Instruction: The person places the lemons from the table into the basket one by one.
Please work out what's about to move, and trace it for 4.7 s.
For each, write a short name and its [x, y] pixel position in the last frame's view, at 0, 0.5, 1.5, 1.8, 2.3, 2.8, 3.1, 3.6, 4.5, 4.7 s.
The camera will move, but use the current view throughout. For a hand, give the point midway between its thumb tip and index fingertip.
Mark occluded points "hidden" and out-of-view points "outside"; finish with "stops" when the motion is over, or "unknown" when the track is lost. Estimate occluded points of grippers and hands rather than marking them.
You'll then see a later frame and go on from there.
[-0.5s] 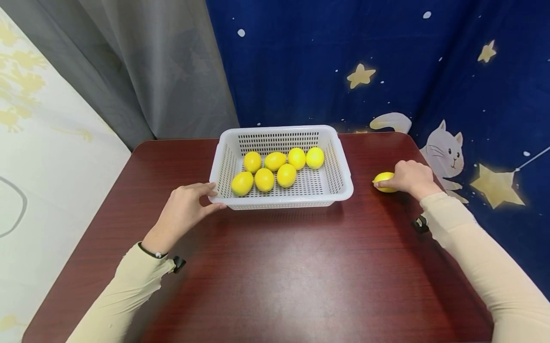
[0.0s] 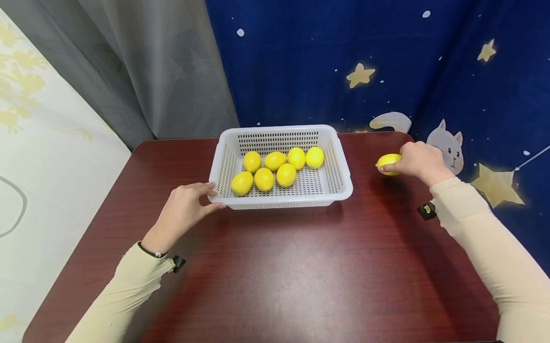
yellow lemon: [390, 164] [385, 160] [358, 147] [349, 145] [338, 145] [328, 145] [320, 145] [308, 147] [302, 162] [302, 165]
right hand: [387, 167] [380, 160] [352, 147] [344, 147] [333, 146] [323, 146] [315, 146] [301, 150] [298, 164] [298, 166]

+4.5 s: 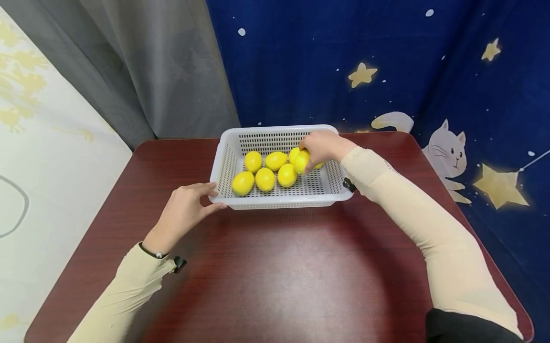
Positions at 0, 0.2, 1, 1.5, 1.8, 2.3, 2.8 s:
yellow lemon: [303, 162] [303, 165] [302, 168] [301, 171] stops
right hand: [299, 164] [299, 167] [297, 170] [296, 171] stops

